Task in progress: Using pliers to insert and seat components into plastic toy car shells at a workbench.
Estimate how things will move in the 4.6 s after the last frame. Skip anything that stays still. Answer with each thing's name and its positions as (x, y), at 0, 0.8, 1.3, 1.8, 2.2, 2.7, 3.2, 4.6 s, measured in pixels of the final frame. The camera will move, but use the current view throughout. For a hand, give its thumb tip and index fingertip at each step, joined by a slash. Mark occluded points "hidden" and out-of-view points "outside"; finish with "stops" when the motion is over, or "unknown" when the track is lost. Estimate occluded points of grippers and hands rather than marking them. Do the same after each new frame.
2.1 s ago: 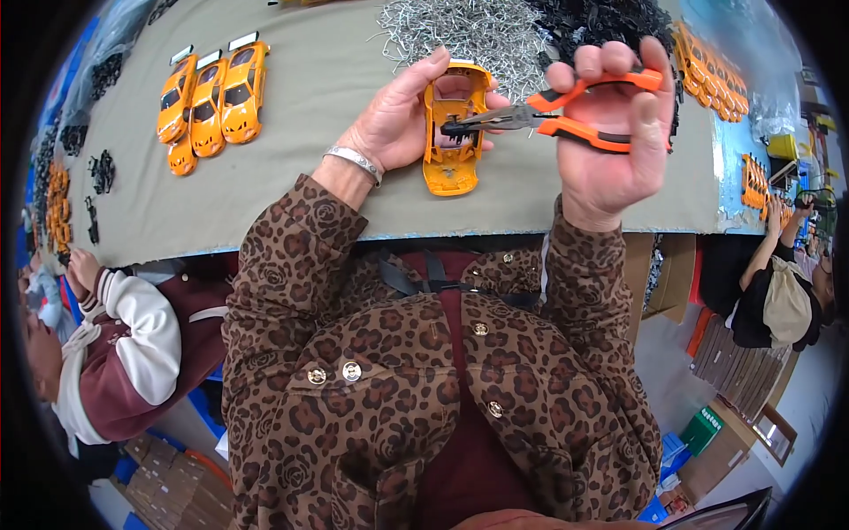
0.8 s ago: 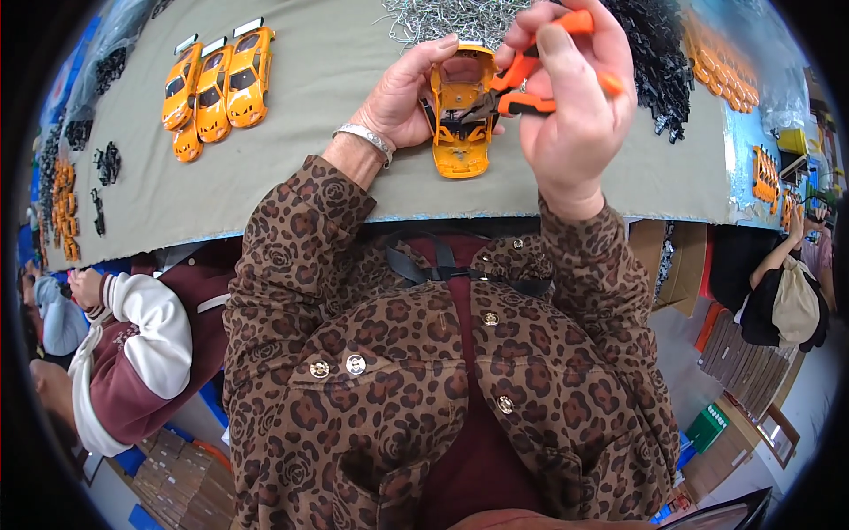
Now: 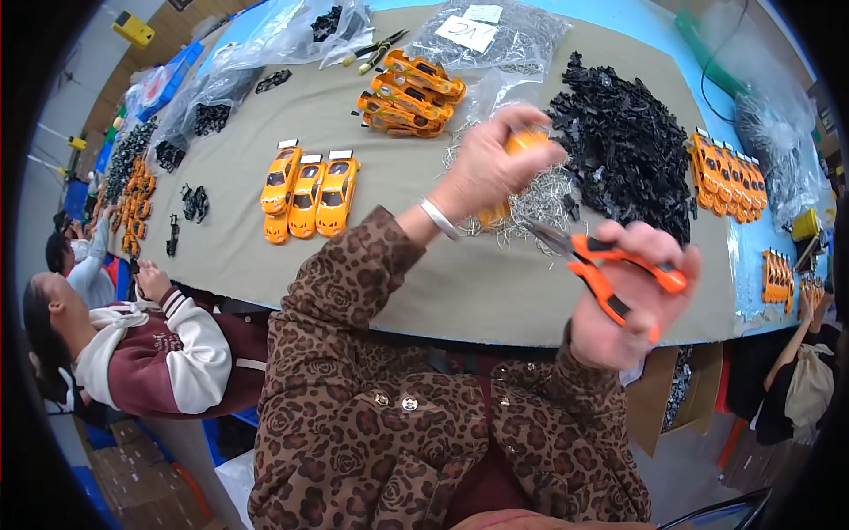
orange-handled pliers: (588, 258) (644, 273) (651, 257) (650, 204) (641, 196) (631, 242) (642, 254) (549, 246)
orange toy car shell: (511, 172) (402, 76) (423, 96) stops
orange toy car shell: (336, 193) (336, 193) (331, 197) (422, 232) (492, 249) (492, 252) stops
small black plastic insert: hidden hidden hidden hidden hidden (591, 255) (587, 257) (490, 257)
left hand: (534, 133)/(527, 110) (374, 63)/(367, 68) (347, 191)/(326, 174) (386, 203)/(410, 188) (454, 187)/(509, 216) (457, 192)/(510, 220) (455, 190)/(509, 221) (482, 192)/(521, 220)
right hand: (652, 340)/(700, 242) (703, 291)/(708, 244) (710, 273)/(717, 230) (693, 200)/(706, 184) (686, 187)/(696, 170) (680, 214)/(677, 180) (696, 235)/(699, 222) (606, 225)/(611, 177)

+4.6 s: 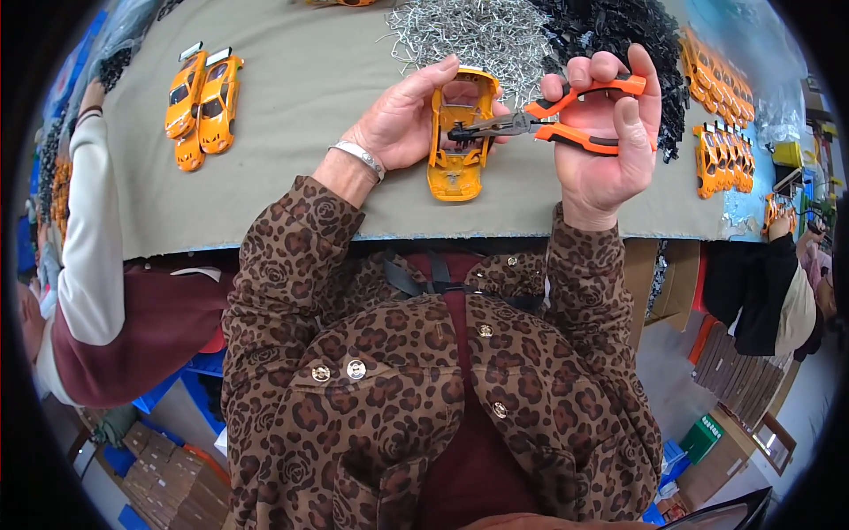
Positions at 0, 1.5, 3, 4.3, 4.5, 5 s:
orange-handled pliers: (545, 121) (508, 123) (463, 72) (382, 90) (442, 82) (572, 128)
orange toy car shell: (460, 134) (454, 131) (362, 76) (350, 76) (322, 55) (314, 28)
orange toy car shell: (184, 94) (184, 94) (184, 94) (184, 94) (184, 94) (186, 125)
small black plastic insert: (462, 134) (449, 146) (366, 85) (363, 86) (337, 60) hidden
left hand: (444, 52)/(498, 87) (439, 52)/(489, 74) (336, 10)/(369, 9) (320, 21)/(353, 19) (288, 16)/(308, 12) (223, 42)/(208, 41)
right hand: (630, 104)/(636, 46) (581, 88)/(587, 22) (547, 84)/outside (415, 73)/(421, 17) (502, 58)/(526, 3) (633, 137)/(658, 86)

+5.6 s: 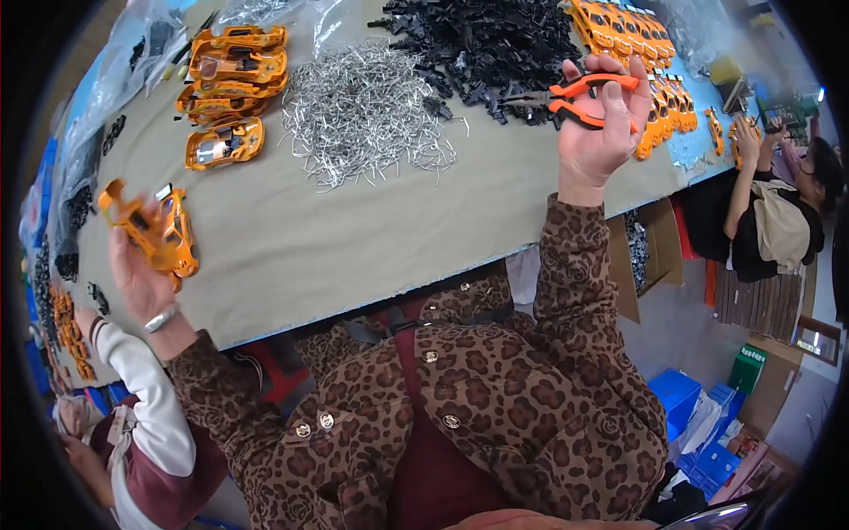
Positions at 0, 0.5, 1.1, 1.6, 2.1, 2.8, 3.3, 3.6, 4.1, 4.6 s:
orange-handled pliers: (562, 99) (503, 52) (471, 26) (537, 122) (514, 129) (348, 184) (337, 193) (339, 178) (339, 217) (327, 221)
orange toy car shell: (143, 228) (327, 213) (317, 218) (345, 206) (325, 200) (342, 198) (340, 200) (341, 201) (339, 200) (346, 191)
small black plastic insert: hidden hidden hidden (503, 155) (437, 154) (305, 213) (311, 225) (321, 224) (309, 236) (297, 230)
left hand: (116, 224)/(126, 195) (296, 167)/(360, 165) (300, 172)/(356, 168) (326, 142)/(379, 152) (293, 146)/(356, 143) (308, 140)/(365, 138) (308, 144)/(360, 135) (304, 144)/(362, 129) (299, 142)/(360, 133) (312, 132)/(356, 139)
right hand: (613, 85)/(633, 61) (527, 11)/outside outside (568, 74)/(554, 40) (587, 91)/(570, 39) (405, 150)/(381, 78) (334, 138)/(334, 83) (327, 117)/(319, 105) (361, 180)/(363, 122) (350, 223)/(355, 145)

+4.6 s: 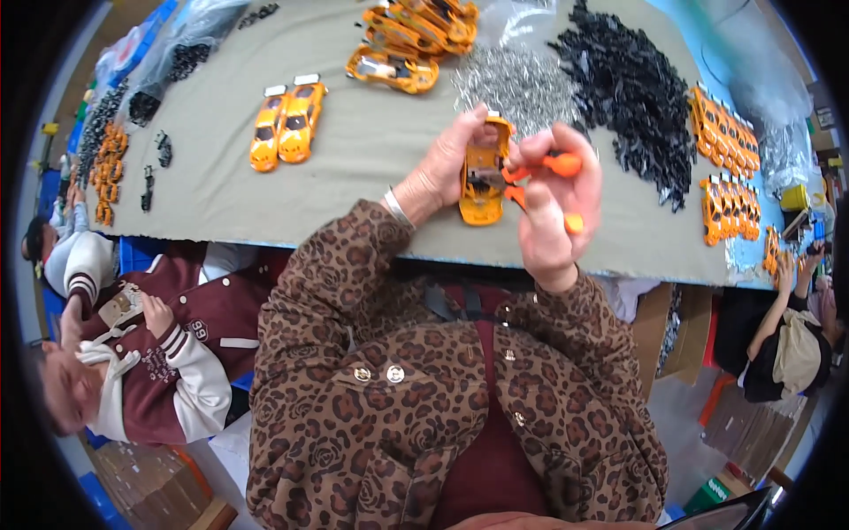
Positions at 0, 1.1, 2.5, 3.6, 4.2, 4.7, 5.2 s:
orange-handled pliers: (517, 183) (660, 205) (655, 216) (653, 210) (694, 217) (675, 166) (668, 166)
orange toy car shell: (484, 170) (375, 56) (383, 58) stops
orange toy car shell: (301, 122) (301, 122) (301, 122) (301, 122) (304, 124) (482, 163) (482, 163)
left hand: (473, 103)/(506, 128) (334, 60)/(331, 42) (428, 124)/(435, 121) (360, 98)/(350, 85) (316, 129)/(293, 116) (456, 109)/(509, 135) (460, 115)/(506, 140)
right hand: (546, 193)/(566, 132) (655, 202)/(670, 172) (650, 209)/(658, 188) (684, 200)/(688, 173) (727, 228)/(741, 207) (709, 164)/(720, 145) (712, 169)/(718, 154)

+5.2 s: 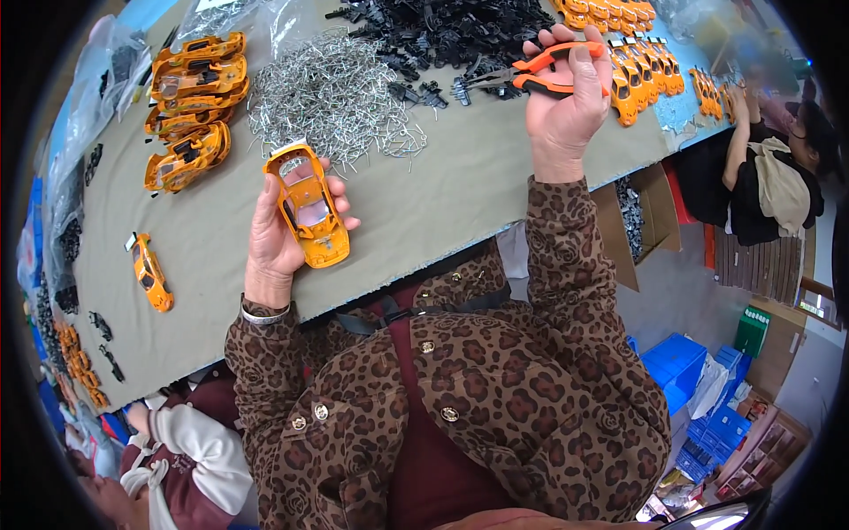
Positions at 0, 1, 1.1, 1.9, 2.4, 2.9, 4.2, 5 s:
orange-handled pliers: (528, 74) (521, 62) (523, 75) (536, 69) (549, 63) (527, 65) (517, 102) (335, 182)
orange toy car shell: (308, 205) (307, 218) (308, 217) (309, 192) hidden hidden (308, 175) (328, 196)
small black plastic insert: (460, 90) (477, 109) (488, 124) hidden hidden hidden (453, 123) (289, 223)
left hand: (262, 173)/(326, 160) (261, 187)/(316, 174) (254, 178)/(317, 167) (250, 153)/(304, 134) (318, 96)/(375, 96) (420, 93)/(472, 101) (256, 130)/(313, 121) (276, 143)/(337, 130)
right hand: (585, 51)/(589, 28) (532, 45)/(542, 17) (518, 56)/(521, 21) (524, 59)/(524, 39) (548, 52)/(546, 40) (514, 62)/(524, 50) (566, 65)/(567, 32) (405, 109)/(352, 50)

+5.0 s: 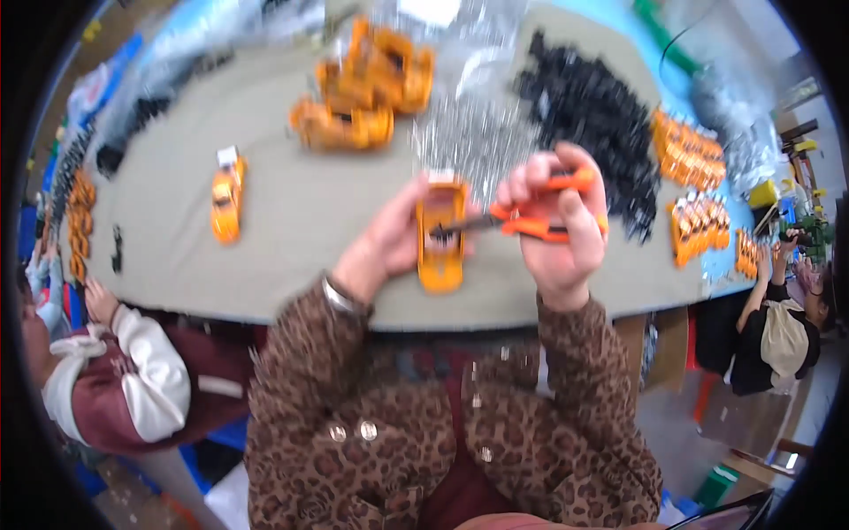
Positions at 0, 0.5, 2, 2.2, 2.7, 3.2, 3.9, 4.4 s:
orange-handled pliers: (515, 220) outside (485, 243) (483, 240) (473, 238) (479, 230) (525, 270) (557, 127)
orange toy car shell: (442, 233) (433, 246) (448, 238) (447, 237) (444, 237) (447, 239) (370, 191) (354, 195)
small black plastic insert: (442, 235) outside (439, 254) (444, 253) (440, 262) (444, 260) (373, 200) hidden
left hand: (418, 168)/(468, 184) (414, 188)/(460, 202) (422, 178)/(467, 192) (421, 177)/(465, 192) (418, 179)/(463, 189) (419, 180)/(464, 184) (328, 167)/(348, 158) (283, 182)/(271, 163)
right hand: (586, 195)/(571, 142) outside (529, 228)/(523, 175) (519, 211)/(507, 160) (518, 192)/(498, 142) (507, 176)/(497, 142) (588, 312)/(600, 224) (585, 106)/(588, 64)

